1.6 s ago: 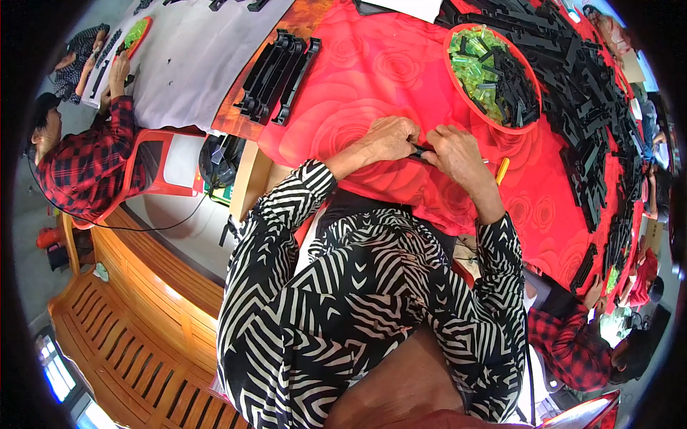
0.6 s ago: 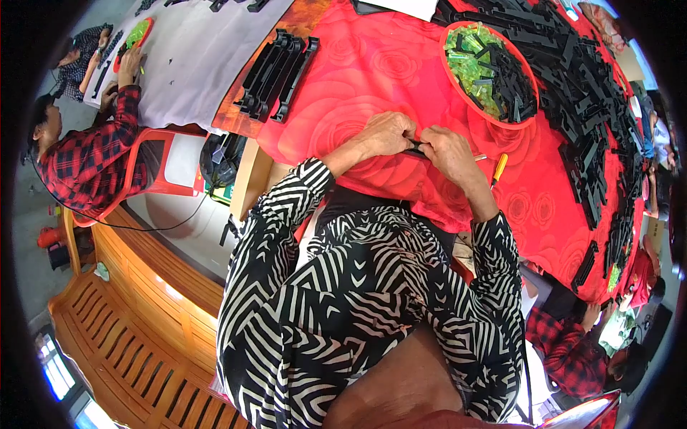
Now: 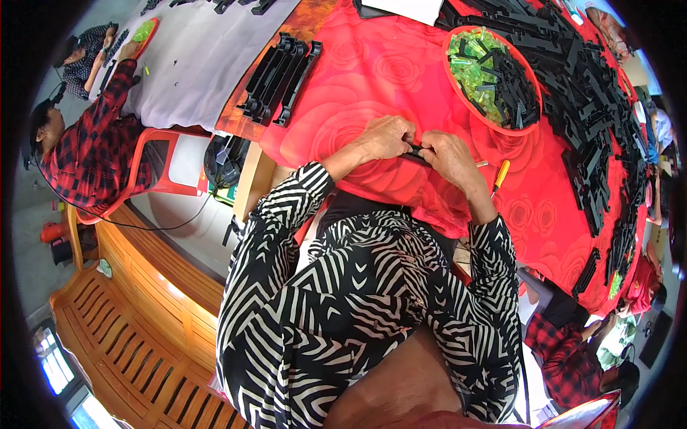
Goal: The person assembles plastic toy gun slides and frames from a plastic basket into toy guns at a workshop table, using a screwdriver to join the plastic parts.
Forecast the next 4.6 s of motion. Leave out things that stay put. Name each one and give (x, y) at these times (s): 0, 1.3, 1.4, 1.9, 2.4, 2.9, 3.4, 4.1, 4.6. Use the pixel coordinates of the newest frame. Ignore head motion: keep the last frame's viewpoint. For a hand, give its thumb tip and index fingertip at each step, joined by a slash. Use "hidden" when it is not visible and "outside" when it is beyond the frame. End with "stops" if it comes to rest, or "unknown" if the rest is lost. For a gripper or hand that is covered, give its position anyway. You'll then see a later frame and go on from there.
left hand: (407, 151)/(404, 143) (400, 150)/(403, 145) (399, 150)/(403, 145) (406, 149)/(410, 145) (406, 148)/(408, 144) (413, 155)/(407, 147) (416, 154)/(405, 145) stops
right hand: (425, 154)/(429, 149) (410, 158)/(422, 151) (410, 158)/(423, 151) (413, 156)/(422, 149) (438, 147)/(445, 144) (454, 160)/(456, 157) (450, 161)/(451, 160) (434, 164)/(442, 157) (437, 162)/(444, 160)

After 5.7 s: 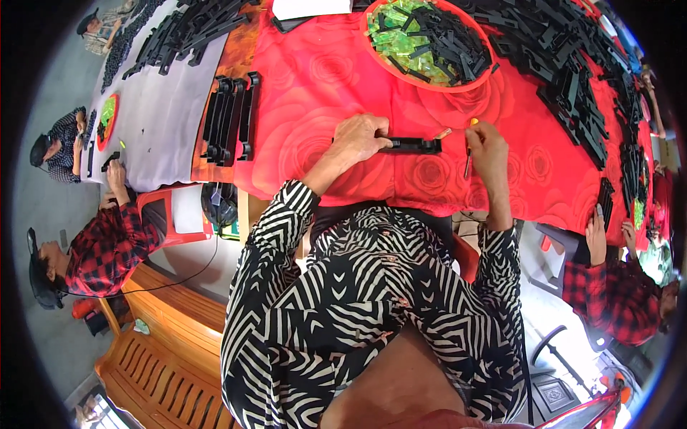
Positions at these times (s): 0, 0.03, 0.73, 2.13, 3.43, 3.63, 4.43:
long black plastic frame: (389, 145) (389, 145) (374, 145) (373, 146) (372, 147) (371, 147) (366, 147)
left hand: (390, 146)/(377, 139) (390, 145)/(378, 138) (373, 145)/(367, 139) (374, 148)/(369, 142) (372, 148)/(368, 142) (371, 150)/(369, 142) (361, 148)/(361, 138)
right hand: (463, 129)/(467, 130) (466, 131)/(470, 133) (429, 125)/(432, 119) (393, 142)/(397, 142) (395, 143)/(395, 139) (395, 145)/(395, 141) (390, 143)/(391, 141)

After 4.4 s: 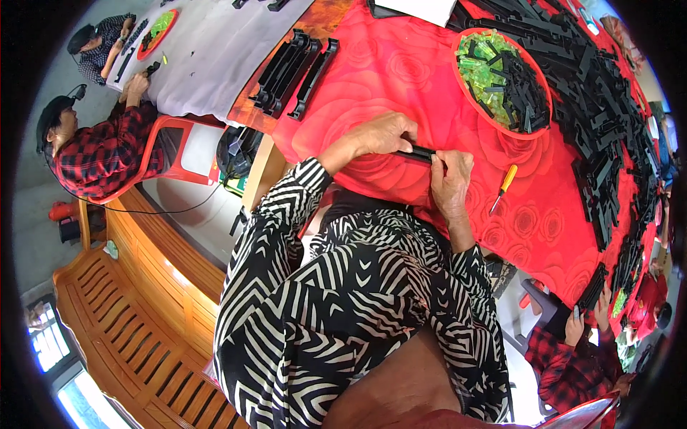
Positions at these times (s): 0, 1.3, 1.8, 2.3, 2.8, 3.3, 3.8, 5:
long black plastic frame: (411, 151) (416, 149) (429, 153) (428, 153) (426, 155) (425, 154) (429, 162) (430, 178)
left hand: (406, 151)/(409, 142) (413, 150)/(405, 141) (428, 154)/(416, 143) (428, 156)/(413, 144) (430, 159)/(413, 146) (426, 155)/(415, 145) (423, 161)/(420, 158) (429, 178)/(421, 177)
right hand: (435, 156)/(438, 155) (436, 155)/(441, 154) (451, 155)/(452, 151) (451, 153)/(452, 153) (448, 153)/(449, 156) (466, 158)/(470, 156) (472, 171)/(477, 168) (465, 179)/(470, 165)

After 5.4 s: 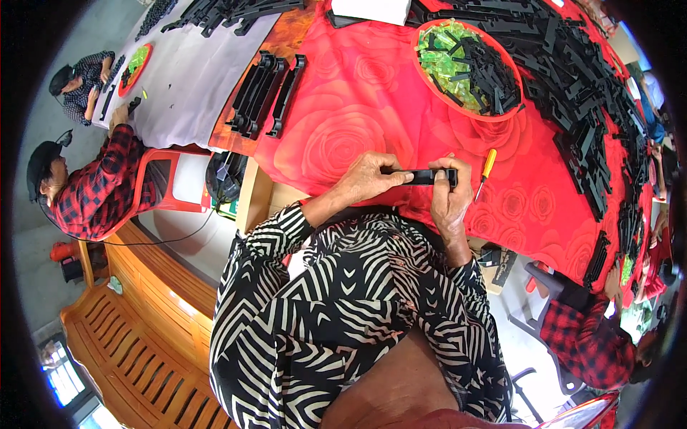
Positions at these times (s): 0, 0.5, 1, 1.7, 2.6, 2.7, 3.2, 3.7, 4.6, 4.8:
long black plastic frame: (409, 177) (411, 183) (410, 186) (411, 175) (412, 170) (413, 170) (411, 168) (401, 159) (381, 171) (341, 113)
left hand: (408, 178)/(399, 178) (411, 184)/(397, 183) (413, 188)/(400, 185) (392, 140)/(398, 150) (381, 133)/(393, 156) (384, 139)/(393, 155) (388, 187)/(385, 171) (372, 186)/(362, 169) (375, 189)/(372, 171) (336, 137)/(322, 127)
right hand: (442, 173)/(445, 160) (442, 182)/(444, 170) (444, 188)/(446, 175) (454, 175)/(456, 165) (456, 169)/(458, 158) (455, 169)/(456, 157) (457, 162)/(452, 151) (447, 173)/(453, 150) (405, 191)/(396, 172) (429, 177)/(430, 161)

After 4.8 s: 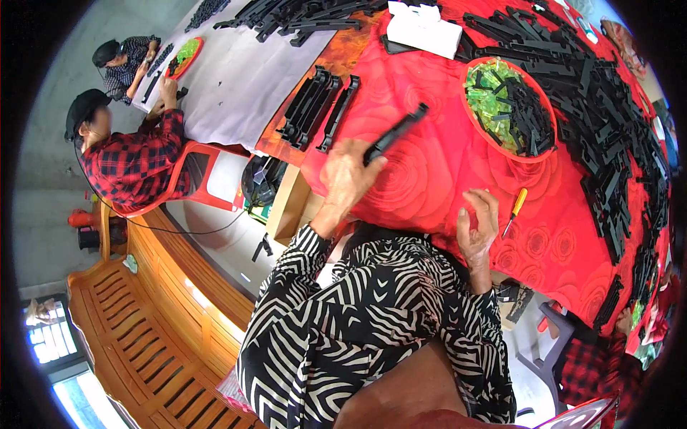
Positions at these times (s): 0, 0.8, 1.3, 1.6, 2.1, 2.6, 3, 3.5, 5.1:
long black plastic frame: (389, 138) (332, 107) stops
long black plastic frame: hidden (471, 45) (471, 45) (471, 45) (466, 30) (459, 30) (501, 21) (438, 174) (429, 179)
left hand: (381, 161)/(369, 149) (331, 126)/(317, 123) (428, 134)/(421, 127) (458, 103)/(455, 98) (475, 42)/(471, 39) (460, 47)/(456, 40) (482, 38)/(495, 29) (410, 184)/(440, 172) (410, 186)/(412, 166)
right hand: (464, 211)/(467, 196) (474, 198)/(486, 189) (466, 194)/(478, 186) (465, 194)/(477, 185) (464, 196)/(474, 190) (467, 199)/(473, 191) (468, 197)/(474, 191) (476, 194)/(480, 188) (484, 126)/(488, 126)

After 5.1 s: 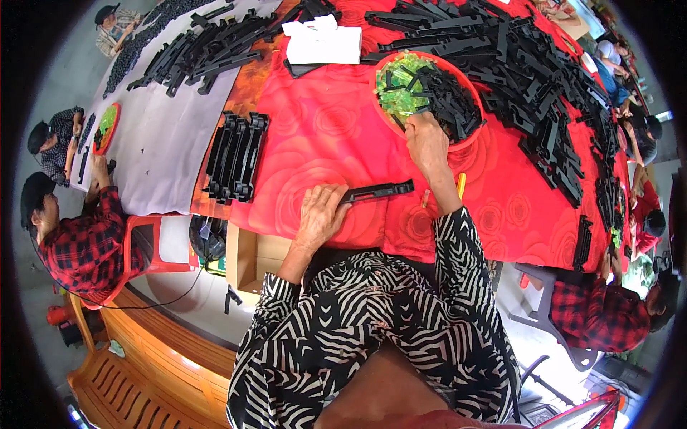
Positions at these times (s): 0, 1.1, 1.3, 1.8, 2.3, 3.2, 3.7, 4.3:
small translucent green vial: (425, 198) (425, 198) (425, 198) (425, 198) (404, 200) (365, 202) stops
small flat black plastic strip: hidden (448, 133) (434, 155) (431, 173) stops
left hand: (348, 205)/(344, 186) (347, 203)/(344, 184) (346, 202)/(344, 184) (346, 204)/(344, 185) (348, 207)/(347, 189) (359, 218)/(358, 201) (360, 219)/(358, 202) (348, 218)/(345, 198)
right hand: (406, 124)/(409, 122) (447, 137)/(448, 140) (437, 159)/(437, 161) (432, 176)/(438, 174) (421, 196)/(429, 194) (376, 207)/(371, 198) (377, 212)/(369, 201) (379, 212)/(372, 205)

